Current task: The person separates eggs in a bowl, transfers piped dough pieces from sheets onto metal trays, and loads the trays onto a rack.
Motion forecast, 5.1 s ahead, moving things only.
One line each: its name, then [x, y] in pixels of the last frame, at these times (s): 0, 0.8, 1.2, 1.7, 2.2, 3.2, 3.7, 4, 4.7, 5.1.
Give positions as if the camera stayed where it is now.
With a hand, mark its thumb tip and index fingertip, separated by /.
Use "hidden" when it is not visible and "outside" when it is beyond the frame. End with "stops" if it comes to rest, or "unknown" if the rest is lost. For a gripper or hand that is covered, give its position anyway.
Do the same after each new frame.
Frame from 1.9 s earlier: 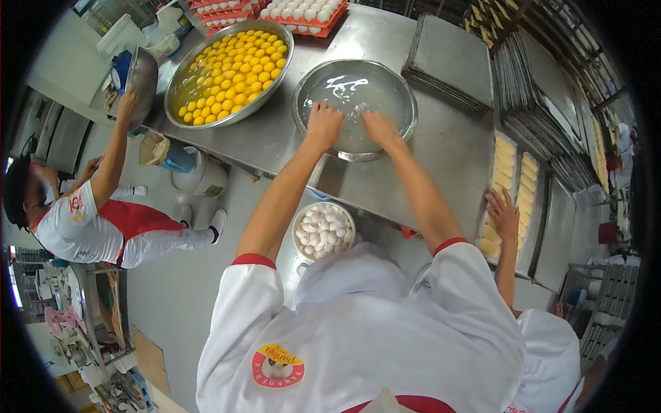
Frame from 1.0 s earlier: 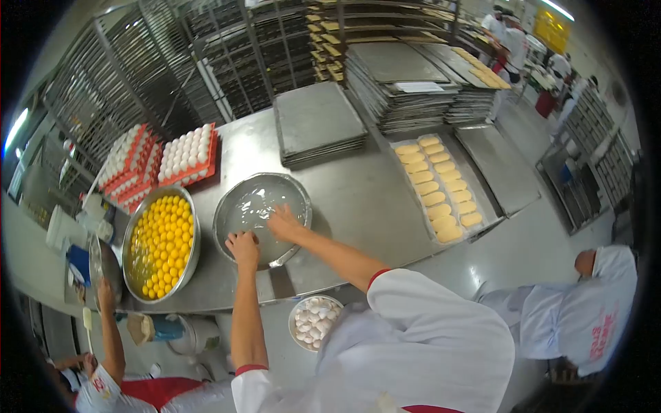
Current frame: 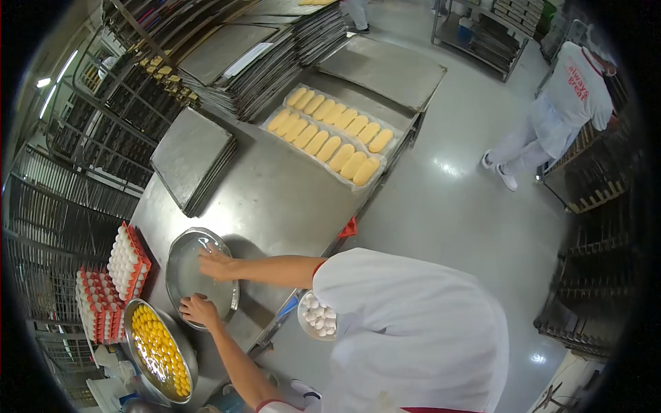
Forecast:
left hand: [202, 301]/[200, 300] [202, 297]/[195, 296] [197, 305]/[190, 302] [222, 360]/[211, 363] outside [443, 383]/[443, 382] [434, 393]/[434, 392] [423, 404]/[424, 404] [418, 402]/[418, 402] [419, 402]/[419, 402]
right hand: [215, 276]/[210, 271] [212, 271]/[213, 268] [216, 275]/[210, 274] [205, 288]/[199, 287] [247, 300]/[222, 303] [357, 329]/[342, 321] [355, 328]/[342, 319] [351, 328]/[338, 319] [346, 333]/[332, 325] [344, 339]/[330, 331]

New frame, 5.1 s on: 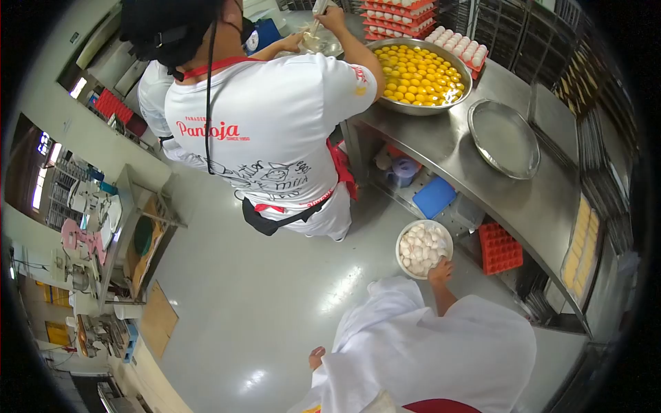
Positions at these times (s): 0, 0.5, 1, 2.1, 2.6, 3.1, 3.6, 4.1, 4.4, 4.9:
left hand: [323, 346]/[320, 345] [306, 349]/[303, 348] [280, 375]/[280, 374] [219, 348]/[219, 347] [197, 325]/[198, 322] [173, 303]/[175, 300] [168, 273]/[170, 271] [168, 240]/[170, 237] [168, 229]/[171, 226] [164, 180]/[166, 183]
right hand: [433, 270]/[442, 256] [421, 267]/[429, 254] [350, 284]/[353, 270] [239, 268]/[239, 260] [256, 282]/[260, 276] [224, 279]/[228, 273] [227, 272]/[232, 268] [198, 195]/[200, 191] [194, 178]/[194, 177] [197, 151]/[199, 153]

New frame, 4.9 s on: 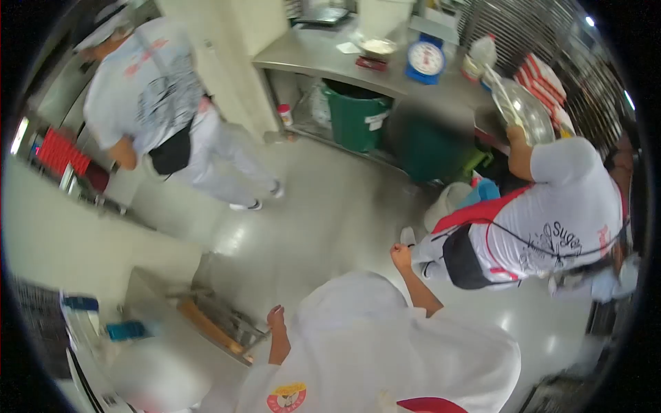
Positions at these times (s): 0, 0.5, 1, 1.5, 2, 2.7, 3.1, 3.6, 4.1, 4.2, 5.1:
left hand: [283, 306]/[280, 306] [269, 287]/[267, 285] [237, 241]/[231, 243] [201, 251]/[204, 257] [116, 209]/[104, 224] [116, 209]/[107, 223] [199, 202]/[193, 210] [266, 111]/[273, 114] [272, 133]/[282, 136] [272, 138]/[281, 142] [282, 153]/[290, 159]
right hand: [392, 248]/[392, 248] [386, 243]/[390, 248] [355, 176]/[356, 172] [290, 152]/[295, 153] [254, 121]/[257, 121] [186, 131]/[187, 130] [101, 210]/[91, 207] [98, 220]/[84, 209] [73, 209]/[62, 201] [70, 210]/[59, 203] [121, 223]/[107, 225]

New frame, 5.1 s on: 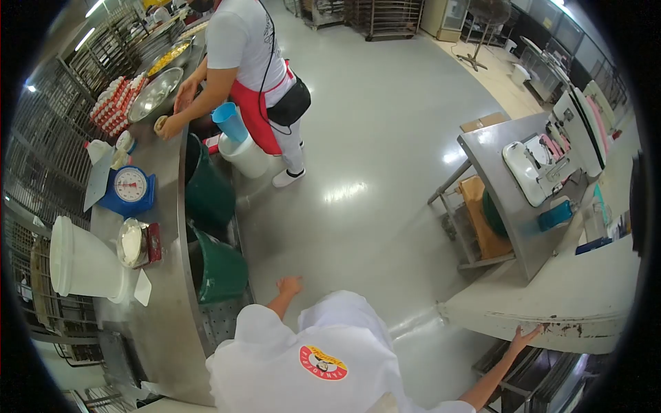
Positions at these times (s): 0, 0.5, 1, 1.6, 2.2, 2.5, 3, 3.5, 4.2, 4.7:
beige wiping cloth: hidden [153, 162] [157, 157] [198, 155] [255, 154] [280, 154] [261, 147] [226, 133] [215, 145] [197, 161]
left hand: [302, 288]/[301, 278] [288, 291]/[284, 280] [173, 162]/[170, 158] [242, 120]/[241, 111] [262, 145]/[268, 134] [271, 155]/[276, 145] [260, 148]/[264, 136] [230, 134]/[230, 122] [222, 153]/[227, 148] [200, 162]/[195, 157]
right hand: [526, 324]/[545, 326] [536, 314]/[550, 322] [412, 320]/[431, 307] [372, 277]/[391, 261] [280, 168]/[283, 160] [273, 168]/[279, 156] [271, 154]/[268, 146] [269, 100]/[243, 111] [205, 141]/[206, 123] [209, 164]/[203, 139]

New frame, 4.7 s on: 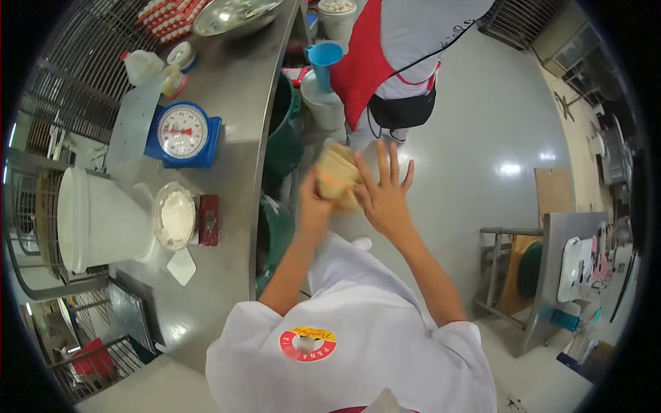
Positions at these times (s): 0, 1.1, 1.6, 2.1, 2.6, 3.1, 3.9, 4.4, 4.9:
left hand: [344, 183]/[333, 164] [432, 212]/[439, 202] [482, 342]/[488, 343] [469, 408]/[468, 408] outside [515, 393]/[515, 392] outside outside outside
right hand: [357, 189]/[364, 152] [422, 372]/[431, 375] [382, 402]/[380, 404] outside [396, 398]/[393, 396] outside outside outside outside

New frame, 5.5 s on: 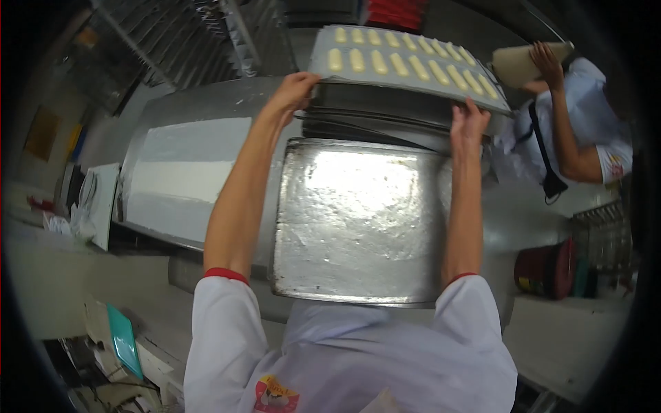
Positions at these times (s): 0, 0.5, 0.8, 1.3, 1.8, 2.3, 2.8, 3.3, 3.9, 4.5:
metal baking tray: [406, 64] [342, 53] [267, 70] [207, 99] [188, 105] [209, 102] [214, 103] stops
parchment sheet with piped dough: [406, 58] [338, 46] [264, 62] [203, 94] [186, 101] [208, 96] [217, 99] [220, 102] [215, 98] [173, 128]
left hand: [320, 75]/[318, 84] [218, 99]/[218, 107] [162, 119]/[161, 128] [141, 148]/[141, 154] [135, 133]/[133, 139] [157, 128]/[155, 136] [170, 84]/[171, 88] [185, 77]/[184, 76] [177, 76]/[177, 77] [124, 130]/[125, 130]
right hand: [465, 98]/[478, 97] [390, 99]/[419, 91] [292, 99]/[324, 92] [201, 115]/[223, 103] [184, 126]/[202, 114] [197, 121]/[203, 122] [260, 58]/[262, 56] [255, 58]/[258, 57] [257, 56]/[260, 57] [205, 107]/[208, 108]

